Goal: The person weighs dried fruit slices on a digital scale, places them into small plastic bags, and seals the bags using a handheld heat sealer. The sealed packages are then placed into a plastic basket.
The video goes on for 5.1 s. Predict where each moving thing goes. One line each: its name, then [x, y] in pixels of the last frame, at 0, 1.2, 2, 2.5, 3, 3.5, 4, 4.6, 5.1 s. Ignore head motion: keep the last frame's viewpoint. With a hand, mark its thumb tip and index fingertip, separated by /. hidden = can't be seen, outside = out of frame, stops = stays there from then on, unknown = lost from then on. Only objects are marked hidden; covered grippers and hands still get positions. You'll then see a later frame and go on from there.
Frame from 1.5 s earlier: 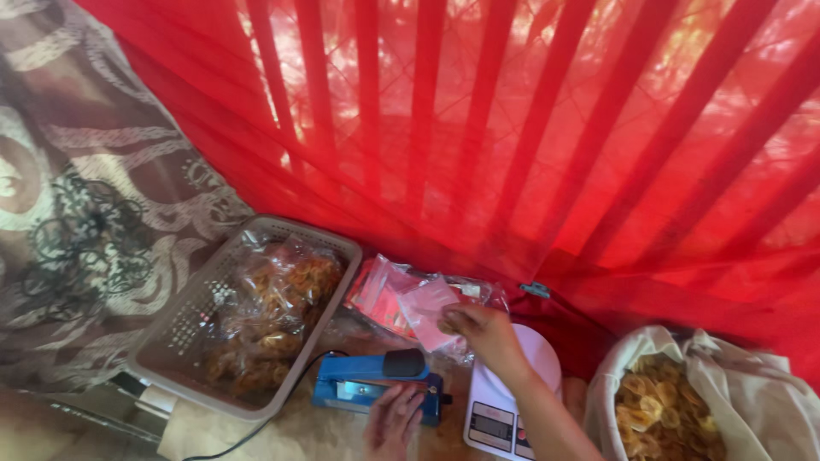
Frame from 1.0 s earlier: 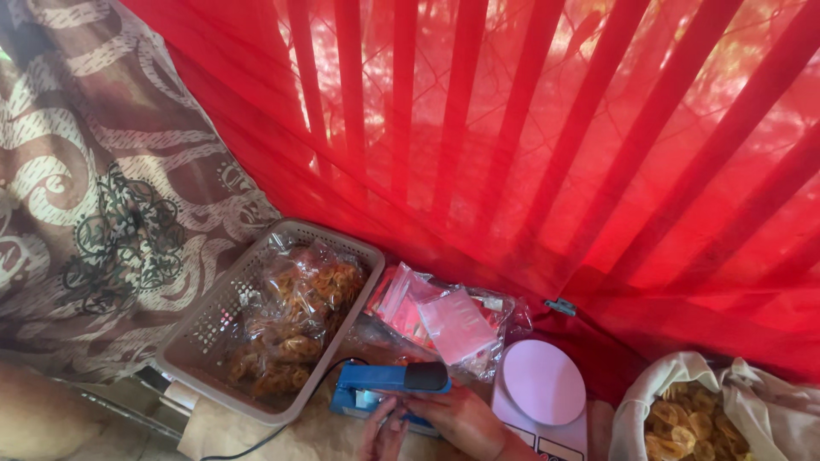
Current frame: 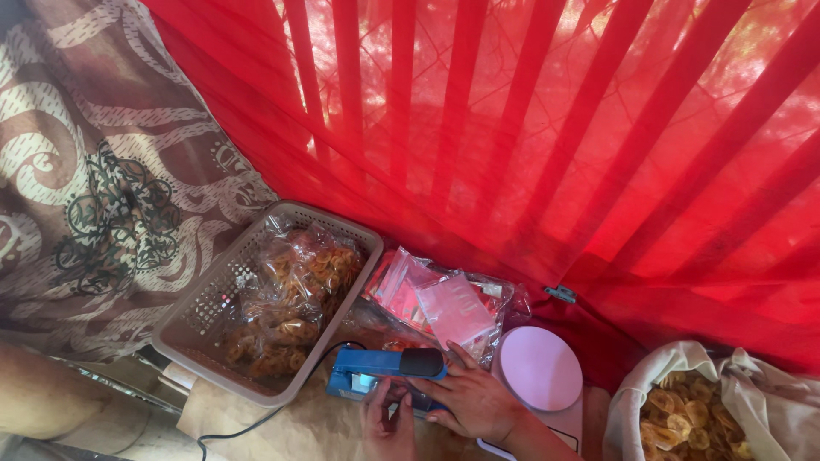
left hand: [409, 399]/[385, 380] [410, 398]/[370, 379] [387, 394]/[389, 393] [404, 391]/[410, 403] [410, 391]/[415, 403] [406, 384]/[414, 389] [409, 388]/[416, 397] stops
right hand: [430, 420]/[410, 375] [427, 390]/[412, 367] [435, 387]/[424, 368] [434, 388]/[424, 369] [435, 390]/[423, 370] [427, 382]/[409, 362] [433, 395]/[416, 369] stops

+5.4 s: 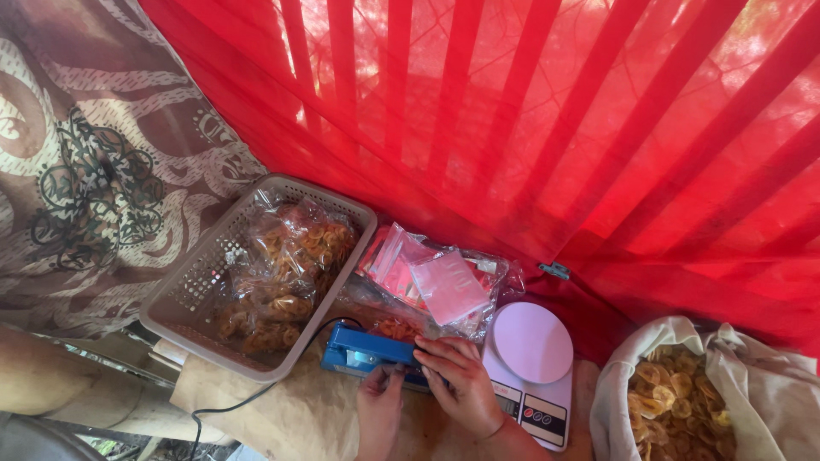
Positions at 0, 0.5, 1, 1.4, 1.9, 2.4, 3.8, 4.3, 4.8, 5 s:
clear bag of dried fruit slices: [393, 333] [398, 357] [540, 370] [556, 387] [526, 356] [299, 243] hidden hidden hidden hidden
left hand: [400, 368]/[405, 376] [410, 357]/[417, 363] [533, 346]/[524, 335] [549, 372]/[554, 362] [512, 337]/[523, 337] [298, 240]/[276, 232] [511, 374]/[516, 361] [524, 358]/[529, 341] [501, 327]/[495, 308] [494, 322]/[489, 301]
right hand: [425, 370]/[418, 354] [442, 352]/[435, 307] [539, 382]/[529, 359] [566, 386]/[548, 371] [588, 405]/[569, 378] [651, 411]/[655, 368] [703, 440]/[693, 426] [717, 431]/[692, 407] [512, 327]/[500, 311] [488, 323]/[482, 294]

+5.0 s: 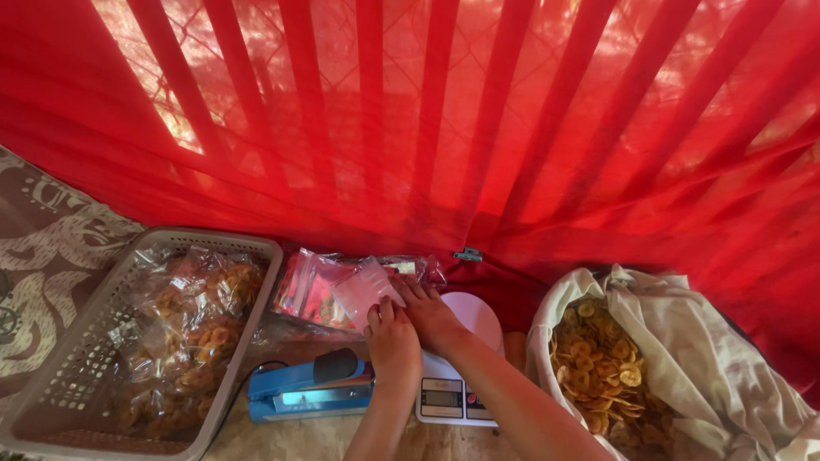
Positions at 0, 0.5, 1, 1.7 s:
empty clear plastic bag: [374, 292] [439, 310] [501, 326] [486, 352]
left hand: [404, 326]/[396, 306] [431, 314]/[418, 288] [465, 328]/[468, 326] [469, 354]/[469, 343]
right hand: [400, 328]/[388, 300] [458, 317]/[452, 308] [538, 321]/[544, 303] [507, 353]/[509, 341]

